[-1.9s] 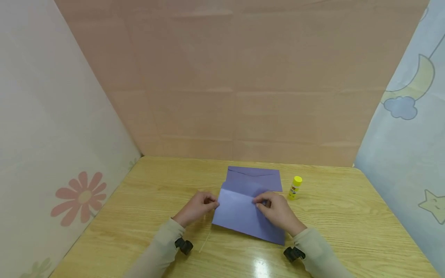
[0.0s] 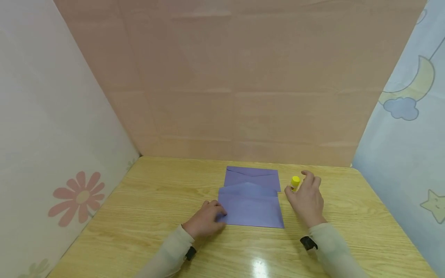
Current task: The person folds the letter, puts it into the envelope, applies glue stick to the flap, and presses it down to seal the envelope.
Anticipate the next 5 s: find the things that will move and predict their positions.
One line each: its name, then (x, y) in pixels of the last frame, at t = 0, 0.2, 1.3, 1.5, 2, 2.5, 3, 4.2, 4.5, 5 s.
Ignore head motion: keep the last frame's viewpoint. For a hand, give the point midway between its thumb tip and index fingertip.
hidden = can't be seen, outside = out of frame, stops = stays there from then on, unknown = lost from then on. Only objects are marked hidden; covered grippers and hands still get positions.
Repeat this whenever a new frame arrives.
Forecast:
yellow glue stick: (293, 188) (294, 189) (285, 190) (276, 193) (248, 210) (240, 213) (241, 214) (243, 210) stops
yellow glue stick cap: (296, 180) (296, 181) (287, 179) (277, 179) (242, 193) (235, 196) (236, 198) (228, 199) (230, 200) (225, 198)
left hand: (229, 224) (229, 224) (232, 224) (237, 219) (246, 200) (242, 201) (243, 202) (234, 199) (235, 201) (231, 199)
right hand: (302, 182) (302, 186) (288, 190) (279, 192) (247, 209) (238, 216) (241, 218) (242, 210) (242, 207) (245, 206)

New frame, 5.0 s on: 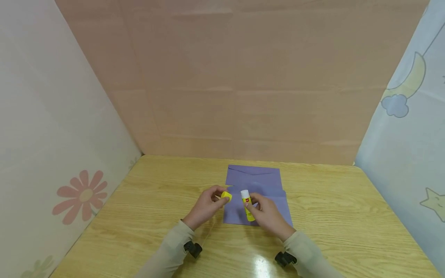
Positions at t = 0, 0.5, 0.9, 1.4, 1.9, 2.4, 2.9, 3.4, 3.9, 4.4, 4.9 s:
yellow glue stick: (248, 206) (250, 204) (253, 195) (251, 189) (237, 188) (229, 192) (235, 194) (239, 195) (246, 196) (254, 196) (265, 196)
yellow glue stick cap: (227, 197) (211, 196) (204, 200) stops
left hand: (232, 198) (216, 200) (207, 204) (223, 205) (237, 228) (236, 233) stops
right hand: (247, 205) (251, 201) (253, 197) (251, 193) (237, 191) (229, 194) (235, 197) (239, 198) (246, 200) (256, 201) (266, 199)

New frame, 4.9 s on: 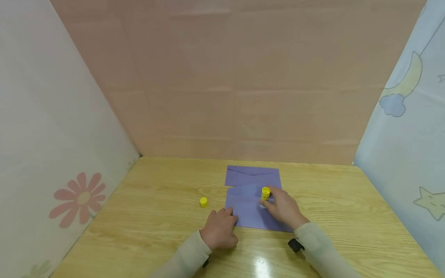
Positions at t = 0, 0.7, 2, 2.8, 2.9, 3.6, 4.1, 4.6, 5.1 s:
yellow glue stick: (265, 197) (257, 199) (284, 197) (288, 195) (291, 195) (285, 193) (279, 195) (270, 201) (253, 208)
yellow glue stick cap: (204, 202) (204, 202) (204, 202) (204, 202) (204, 202) (204, 202) (204, 201) (203, 201) (218, 196)
left hand: (237, 235) (237, 235) (238, 235) (238, 235) (239, 235) (233, 212) (208, 203) (208, 205) (223, 199)
right hand: (267, 200) (259, 203) (288, 197) (291, 198) (293, 198) (287, 193) (286, 201) (273, 202) (253, 207)

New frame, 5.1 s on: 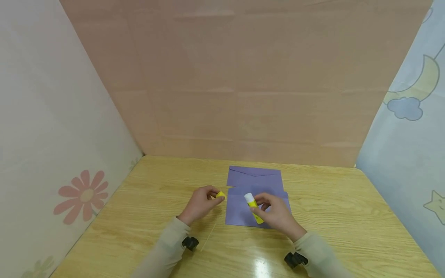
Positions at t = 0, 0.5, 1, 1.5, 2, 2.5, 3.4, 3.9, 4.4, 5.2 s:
yellow glue stick: (254, 208) (245, 213) (249, 213) (251, 215) (272, 202) (296, 196) (301, 195) stops
yellow glue stick cap: (220, 195) (234, 197) (238, 199) (241, 201) (272, 188) (298, 184) (305, 186) stops
left hand: (225, 199) (239, 199) (243, 202) (246, 204) (242, 207) (238, 208) (233, 209) (234, 214) (253, 222) (244, 218)
right hand: (255, 208) (244, 212) (247, 212) (248, 213) (276, 199) (302, 195) (295, 222) (273, 212) (254, 219) (261, 220)

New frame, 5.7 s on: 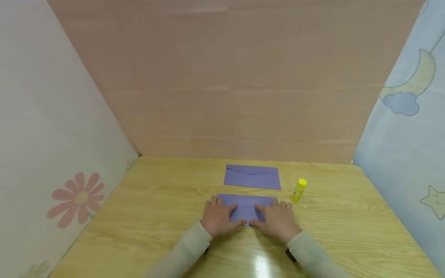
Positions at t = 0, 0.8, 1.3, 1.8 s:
left hand: (245, 215) (237, 214) (229, 211) (230, 212)
right hand: (255, 217) (255, 218) (270, 216) (272, 215)

